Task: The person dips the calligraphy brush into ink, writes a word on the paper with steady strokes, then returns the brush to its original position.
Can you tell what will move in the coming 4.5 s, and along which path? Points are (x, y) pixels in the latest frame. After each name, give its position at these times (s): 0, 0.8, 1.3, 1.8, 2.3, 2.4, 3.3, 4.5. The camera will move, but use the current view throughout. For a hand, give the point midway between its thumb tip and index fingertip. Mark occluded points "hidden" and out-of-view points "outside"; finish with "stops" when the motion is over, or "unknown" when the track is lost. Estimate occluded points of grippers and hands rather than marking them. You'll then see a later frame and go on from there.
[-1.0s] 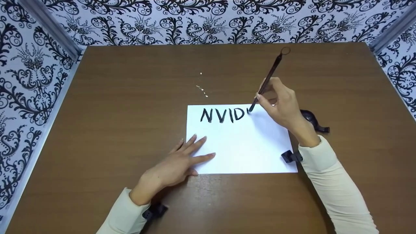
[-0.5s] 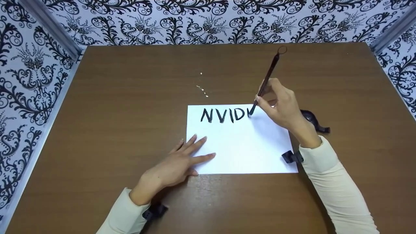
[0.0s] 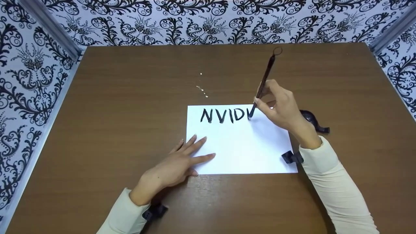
dark calligraphy brush: (262, 86) (273, 81) (277, 78) (272, 82) (269, 83) (269, 84) (262, 88) (273, 81)
right hand: (258, 97) (267, 93) (271, 88) (267, 90) (264, 93) (264, 94) (259, 99) (268, 91)

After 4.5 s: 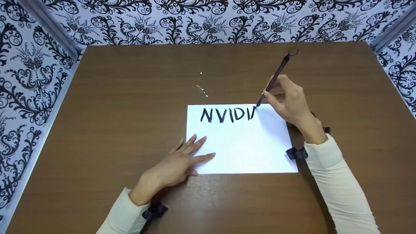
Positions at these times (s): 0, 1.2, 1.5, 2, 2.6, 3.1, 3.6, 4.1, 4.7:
dark calligraphy brush: (273, 81) (271, 84) (283, 76) (277, 78) (275, 79) (275, 80) (276, 79) (322, 58) (342, 67)
right hand: (268, 90) (269, 94) (275, 88) (271, 89) (270, 91) (271, 90) (272, 90) (309, 71) (342, 70)

